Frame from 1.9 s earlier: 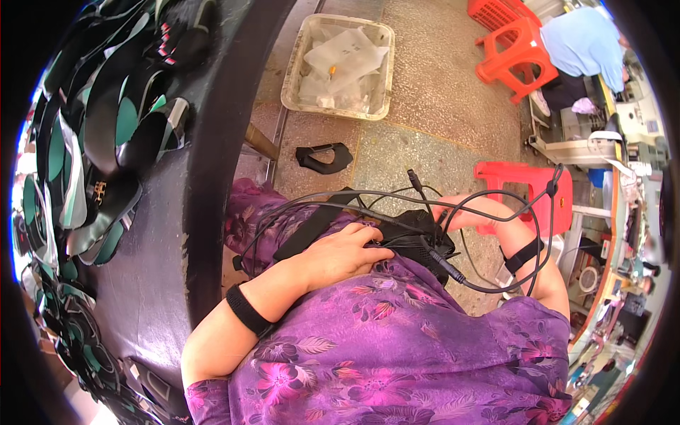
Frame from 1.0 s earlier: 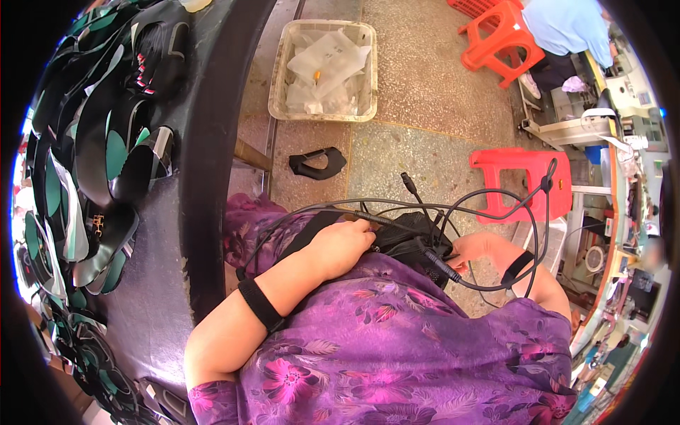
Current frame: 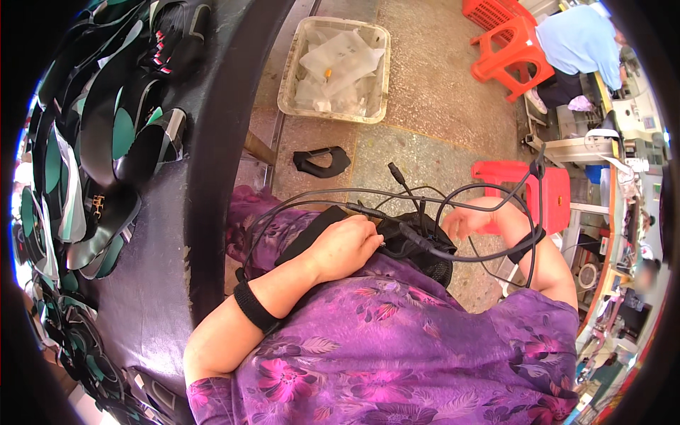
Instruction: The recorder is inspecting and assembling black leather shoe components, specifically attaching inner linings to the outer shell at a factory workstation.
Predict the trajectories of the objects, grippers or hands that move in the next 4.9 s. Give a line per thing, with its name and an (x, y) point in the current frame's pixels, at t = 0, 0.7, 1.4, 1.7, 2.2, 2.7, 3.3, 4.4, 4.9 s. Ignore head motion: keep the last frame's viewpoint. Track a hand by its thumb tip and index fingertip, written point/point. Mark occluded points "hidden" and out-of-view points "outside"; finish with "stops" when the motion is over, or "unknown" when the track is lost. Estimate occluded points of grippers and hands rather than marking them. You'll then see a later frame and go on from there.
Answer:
left hand: (381, 240)/(368, 242) (390, 243)/(374, 247) (404, 247)/(393, 247) (348, 260)/(349, 240) (187, 318)/(181, 301) (190, 345)/(179, 338) (154, 331)/(139, 319) (192, 358)/(166, 369) (200, 352)/(161, 359)
right hand: (458, 247)/(452, 246) (436, 254)/(415, 239) (440, 246)/(412, 227) (518, 188)/(512, 173) (272, 2)/outside (90, 153)/(74, 158) unknown

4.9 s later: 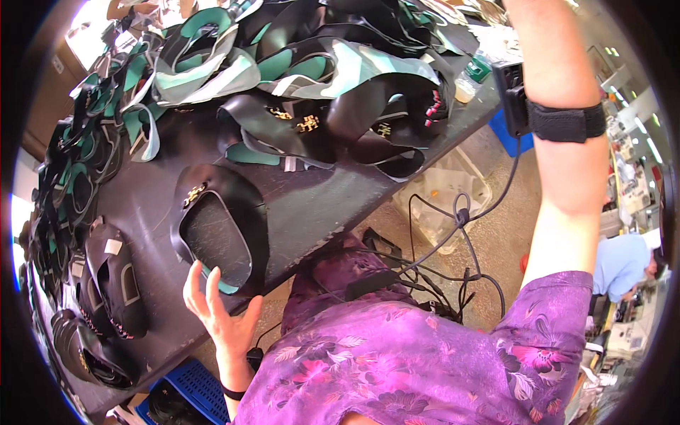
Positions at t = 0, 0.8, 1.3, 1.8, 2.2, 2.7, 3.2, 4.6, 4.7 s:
black fabric shoe lining with white label: (438, 103) (438, 103) (438, 103) (438, 103) (438, 103) (439, 107) (450, 101) (195, 266) (195, 265)
left hand: (249, 298)/(216, 269) (270, 294)/(243, 269) (269, 289)/(250, 274) (269, 288)/(243, 260) (264, 291)/(244, 274) (256, 294)/(240, 276) (258, 293)/(237, 271) (180, 261)/(200, 229) (181, 262)/(200, 230)

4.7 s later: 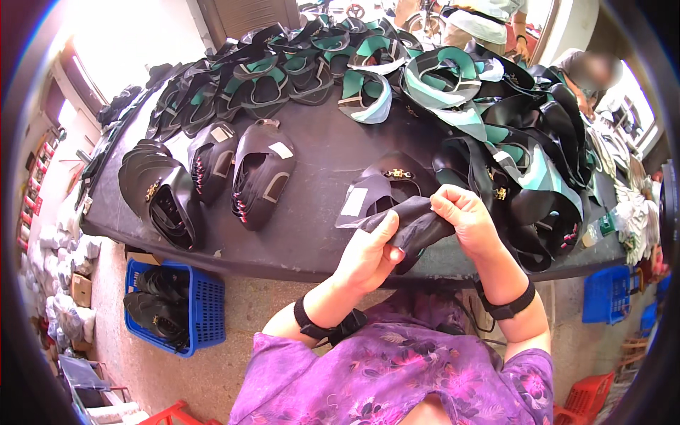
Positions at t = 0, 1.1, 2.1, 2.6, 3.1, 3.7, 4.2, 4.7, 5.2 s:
black leather shoe upper with gold buckle: (395, 181) (478, 176) (389, 233) (389, 235) (391, 226) (393, 220) (393, 216) (391, 208) (390, 208)
black fabric shoe lining with white label: (402, 221) (360, 184) (387, 239) (389, 240) (397, 231) (400, 229) (404, 225) hidden hidden
left hand: (390, 210)/(414, 203) (319, 187)/(333, 168) (330, 270)/(335, 269) (378, 324)/(385, 294) (387, 307)/(389, 283) (395, 297)/(397, 268) (400, 289)/(403, 260) (405, 284)/(411, 255) (410, 279)/(409, 259)
right hand: (433, 196)/(432, 209) (489, 210)/(496, 183) (393, 318)/(399, 300) (401, 319)/(402, 303) (405, 309)/(405, 282) (412, 292)/(414, 270) (414, 285)/(416, 263) (418, 277)/(421, 259) (416, 273)/(419, 260)

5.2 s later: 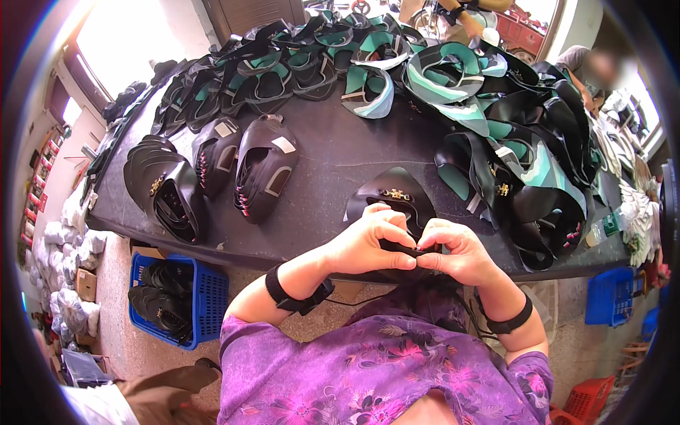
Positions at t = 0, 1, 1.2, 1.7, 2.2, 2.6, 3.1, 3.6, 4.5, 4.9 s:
black leather shoe upper with gold buckle: (391, 202) (417, 203) (400, 197) (405, 219) (405, 222) (401, 230) (408, 232) (424, 221) (393, 208) (392, 205)
black fabric shoe lining with white label: hidden (402, 204) (391, 201) (387, 213) (394, 222) (383, 224) (388, 221) (401, 229) (387, 220) (397, 219)
left hand: (409, 273)/(409, 253) (390, 278)/(377, 265) (388, 265)/(371, 255) (374, 288)/(376, 276) (383, 280)/(370, 275) (369, 268)/(360, 270) (358, 265)/(356, 265) (383, 283)/(381, 273) (395, 291)/(405, 273) (389, 271)/(394, 238)
right hand: (416, 267)/(419, 254) (430, 258)/(436, 248) (427, 247)/(423, 243) (418, 234)/(403, 223) (418, 226)/(400, 217) (431, 237)/(410, 231) (453, 256)/(417, 231) (433, 246)/(425, 228) (420, 185)/(424, 170) (403, 293)/(405, 276)

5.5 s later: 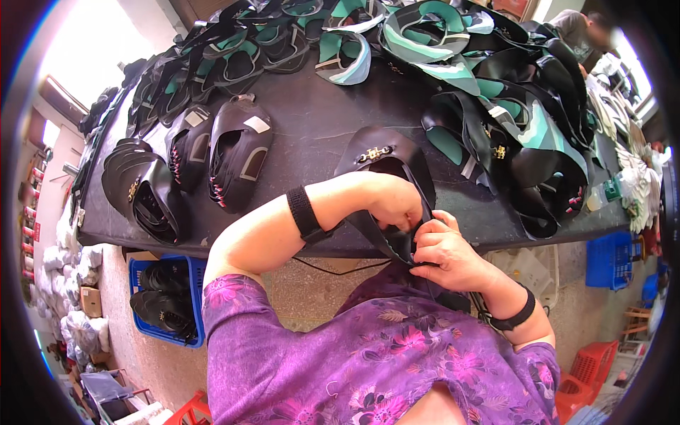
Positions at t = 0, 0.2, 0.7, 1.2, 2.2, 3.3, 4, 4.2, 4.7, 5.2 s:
black leather shoe upper with gold buckle: (385, 175) (392, 176) (407, 186) (412, 193) (431, 183) (418, 184) (421, 189) (428, 191) (427, 206) (407, 209)
black fabric shoe lining with white label: (397, 234) (411, 223) (426, 209) (435, 212) (449, 194) hidden hidden hidden hidden hidden
left hand: (394, 232)/(398, 229) (408, 214)/(413, 211) (405, 234)/(408, 221) (409, 229)/(411, 214) (401, 210)/(411, 196) (376, 181)/(386, 170) (380, 179)/(385, 161) (386, 182)/(391, 162) (372, 203)/(388, 177) (363, 225)/(382, 216)
right hand: (414, 275)/(420, 266) (429, 267)/(436, 258) (457, 256)/(465, 249) (461, 259)/(473, 255) (432, 242)/(433, 233) (467, 181)/(450, 146) (470, 185)/(451, 159) (477, 217)/(458, 195) (470, 231)/(462, 222) (447, 230)/(430, 216)

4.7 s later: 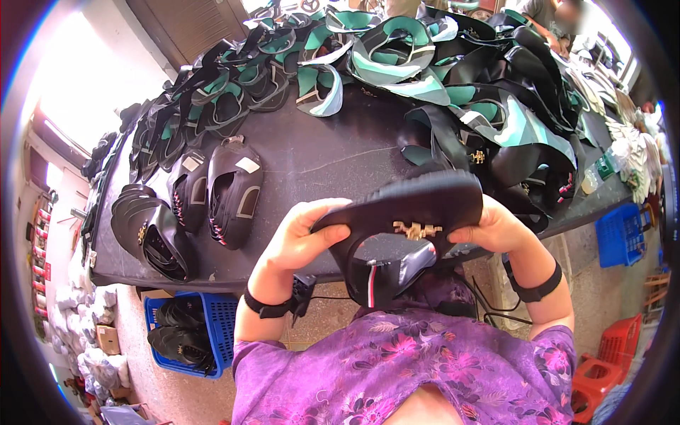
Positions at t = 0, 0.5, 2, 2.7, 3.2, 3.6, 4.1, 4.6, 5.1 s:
black leather shoe upper with gold buckle: (398, 225) (392, 228) (391, 219) (404, 226) (394, 223) (390, 226) (397, 226) (411, 212) (388, 191)
left hand: (345, 230)/(357, 205) (352, 249)/(368, 238) (387, 289)/(408, 260) (400, 280)/(424, 259) (391, 288)/(407, 265) (366, 268)/(377, 233) (346, 208)/(370, 183) (339, 256)/(349, 238) (321, 250)/(324, 241)
right hand: (447, 241)/(438, 234) (434, 243)/(415, 232) (422, 291)/(410, 294) (425, 222)/(422, 187) (419, 281)/(411, 242) (414, 265)/(396, 246) (436, 285)/(424, 277) (399, 272)/(385, 231) (384, 266)/(368, 237)

